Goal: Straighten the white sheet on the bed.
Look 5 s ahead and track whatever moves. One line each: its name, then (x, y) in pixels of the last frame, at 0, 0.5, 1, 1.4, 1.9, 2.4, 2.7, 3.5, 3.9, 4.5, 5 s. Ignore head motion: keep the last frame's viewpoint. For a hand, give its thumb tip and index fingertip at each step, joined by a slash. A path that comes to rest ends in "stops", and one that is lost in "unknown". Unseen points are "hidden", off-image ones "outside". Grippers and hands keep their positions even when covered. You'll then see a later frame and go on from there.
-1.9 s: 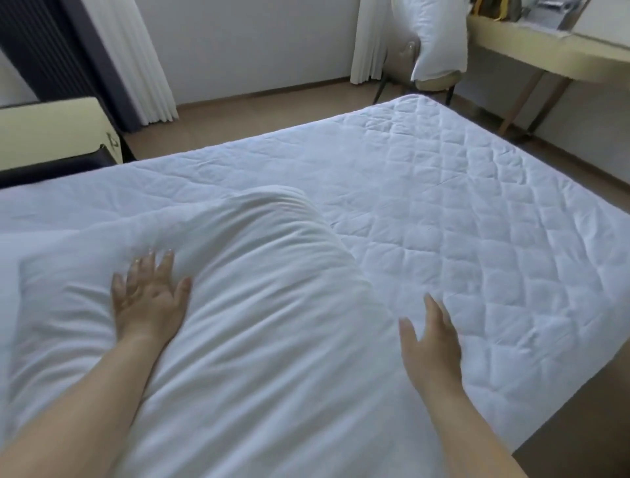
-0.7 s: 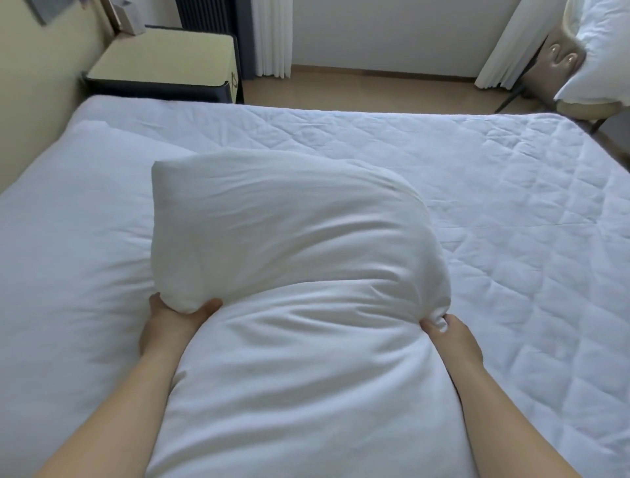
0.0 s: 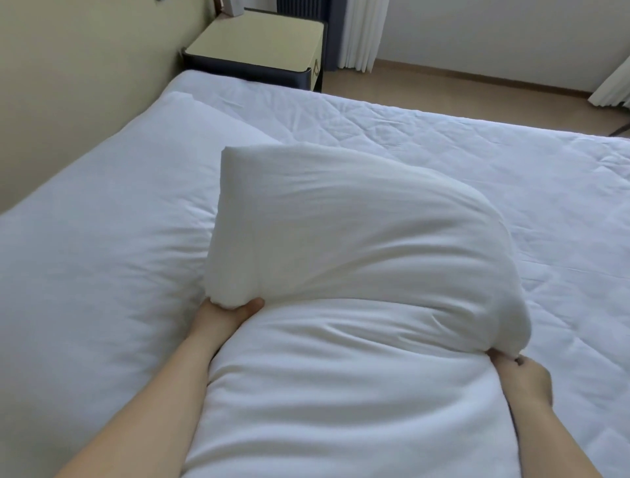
wrinkled white pillow: (359, 320) (445, 275) (401, 322) (410, 335) (360, 314) (389, 308) (379, 309) (355, 271) (323, 280) (338, 289) (335, 262)
left hand: (259, 298)/(233, 293) (334, 400)/(275, 376) outside/(429, 467) (380, 300)/(369, 275) (380, 336)/(361, 301) (395, 208)/(365, 186) (364, 197)/(327, 196) (194, 257)/(182, 269) (247, 267)/(212, 224) (244, 268)/(209, 232) (84, 241)/(67, 232)
right hand: (479, 340)/(486, 368) outside (440, 308)/(432, 269) (503, 411)/(495, 351) (464, 416)/outside (439, 397)/outside (444, 421)/(472, 451) (511, 259)/(536, 250) (430, 236)/(465, 203) (460, 283)/(496, 261) (230, 255)/(262, 239)

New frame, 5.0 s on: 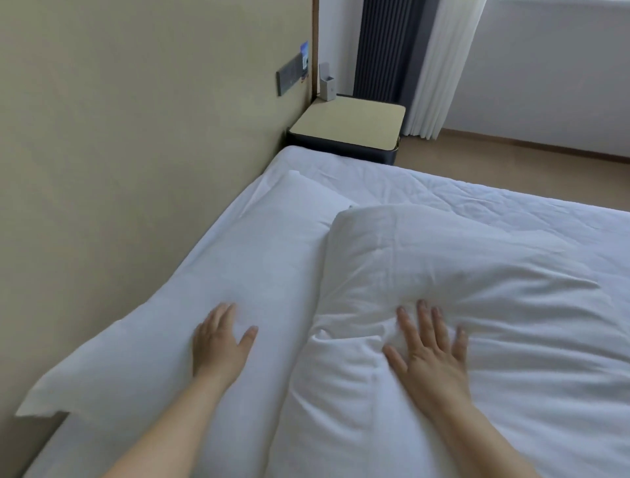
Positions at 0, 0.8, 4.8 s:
smooth white pillow: (217, 325) (230, 309) (509, 329)
left hand: (263, 318)/(236, 302) (191, 254)/(189, 274) (454, 264)/(417, 235)
right hand: (381, 344)/(396, 325) (370, 329)/(392, 331) outside

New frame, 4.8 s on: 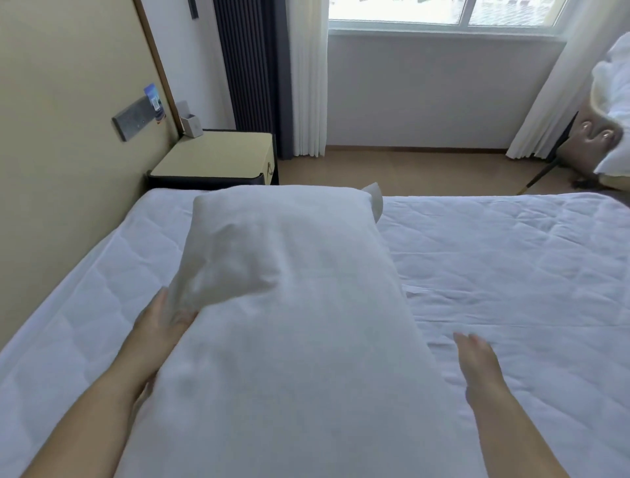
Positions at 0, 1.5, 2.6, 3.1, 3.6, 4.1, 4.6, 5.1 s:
wrinkled white pillow: (271, 351) (271, 351) (290, 367) (310, 357) (193, 321) (172, 334) (154, 335) (217, 333)
smooth white pillow: (295, 340) (604, 376) (478, 334) stops
left hand: (204, 300)/(183, 276) (559, 347)/(523, 318) (174, 338)/(124, 348) (110, 343)/(98, 363) outside outside/(7, 312) (21, 366)/(56, 317) (147, 343)/(147, 341)
right hand: (449, 328)/(462, 325) outside unknown

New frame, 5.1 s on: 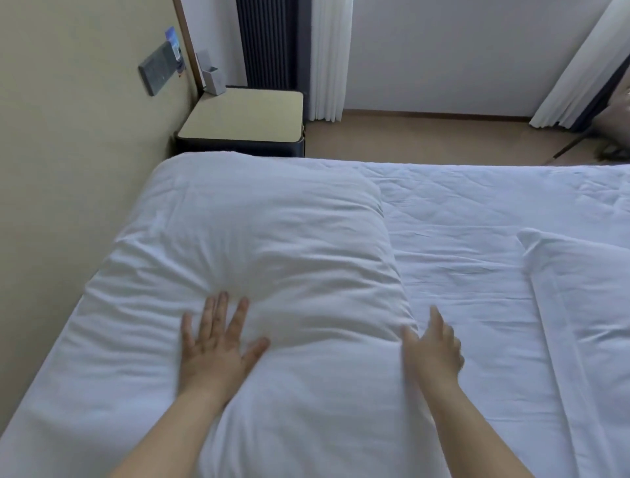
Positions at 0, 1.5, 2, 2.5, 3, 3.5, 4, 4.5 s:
smooth white pillow: (586, 345) outside outside outside outside (84, 352) (125, 312) (164, 273)
left hand: (269, 329)/(248, 324) outside outside outside unknown
right hand: (411, 319)/(434, 305) outside outside unknown

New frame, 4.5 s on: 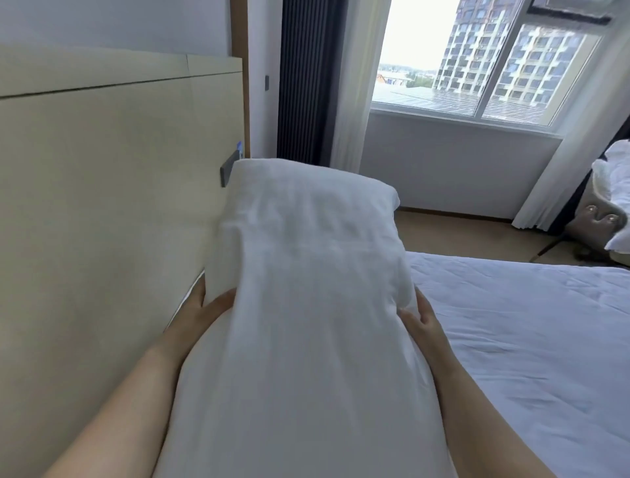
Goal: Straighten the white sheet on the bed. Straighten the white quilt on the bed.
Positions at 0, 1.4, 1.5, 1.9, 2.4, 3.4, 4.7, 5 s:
smooth white pillow: (310, 320) (311, 352) stops
left hand: (249, 285)/(231, 260) (253, 376)/(222, 336) (231, 400)/(200, 362) (195, 477)/(163, 445) outside unknown
right hand: (387, 306)/(391, 276) (355, 399)/(364, 366) (380, 405)/(389, 373) (377, 441)/(373, 401) outside unknown

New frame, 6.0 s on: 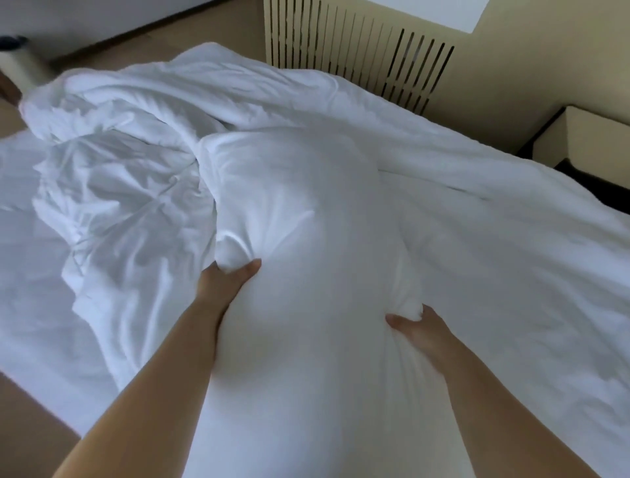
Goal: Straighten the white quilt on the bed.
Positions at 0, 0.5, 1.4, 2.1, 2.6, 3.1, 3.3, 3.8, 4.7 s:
smooth white pillow: (315, 301) (345, 406) hidden hidden hidden hidden hidden hidden hidden
left hand: (260, 258)/(245, 263) (240, 346)/(239, 371) unknown
right hand: (382, 318)/(405, 307) (433, 443)/(438, 389) unknown

